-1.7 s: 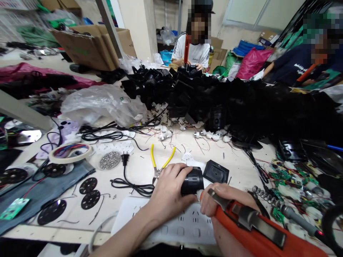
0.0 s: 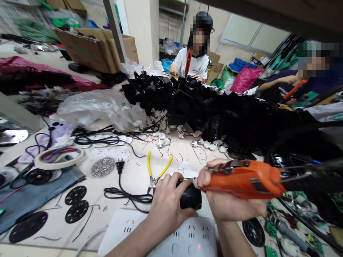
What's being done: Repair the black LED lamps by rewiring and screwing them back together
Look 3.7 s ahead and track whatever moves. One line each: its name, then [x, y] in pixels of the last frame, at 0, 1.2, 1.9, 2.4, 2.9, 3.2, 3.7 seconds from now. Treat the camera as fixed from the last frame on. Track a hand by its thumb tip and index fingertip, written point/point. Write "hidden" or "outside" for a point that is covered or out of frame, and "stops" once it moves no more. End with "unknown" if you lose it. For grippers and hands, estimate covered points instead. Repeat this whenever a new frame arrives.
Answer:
black LED lamp housing: [189, 196] [176, 200] [167, 198] [168, 198] [183, 194] [179, 184] [177, 183]
orange electric screwdriver: [241, 180] hidden [197, 245] hidden [291, 195] [285, 188] [285, 188]
left hand: [193, 209]/[193, 184] [174, 218]/[176, 186] [176, 207]/[177, 191] [178, 211]/[177, 190] [174, 212]/[173, 183] [172, 204]/[167, 176] [167, 202]/[167, 177]
right hand: [264, 192]/[217, 168] [256, 231]/[190, 180] [226, 227]/[180, 203] [226, 225]/[184, 213] [298, 189]/[255, 163] [262, 180]/[271, 172] [169, 194]/[187, 168]

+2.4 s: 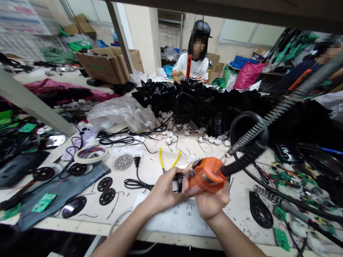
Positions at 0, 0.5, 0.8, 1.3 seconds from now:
black LED lamp housing: [179, 183] [192, 180] [188, 173] [186, 172]
orange electric screwdriver: [205, 176] [268, 156] [264, 151] [264, 151]
left hand: [188, 193]/[186, 176] [185, 195]/[182, 171] [183, 190]/[177, 166] [178, 188]/[176, 167]
right hand: [221, 180]/[192, 180] [286, 161]/[252, 146] [259, 160]/[270, 155] [180, 181]/[193, 159]

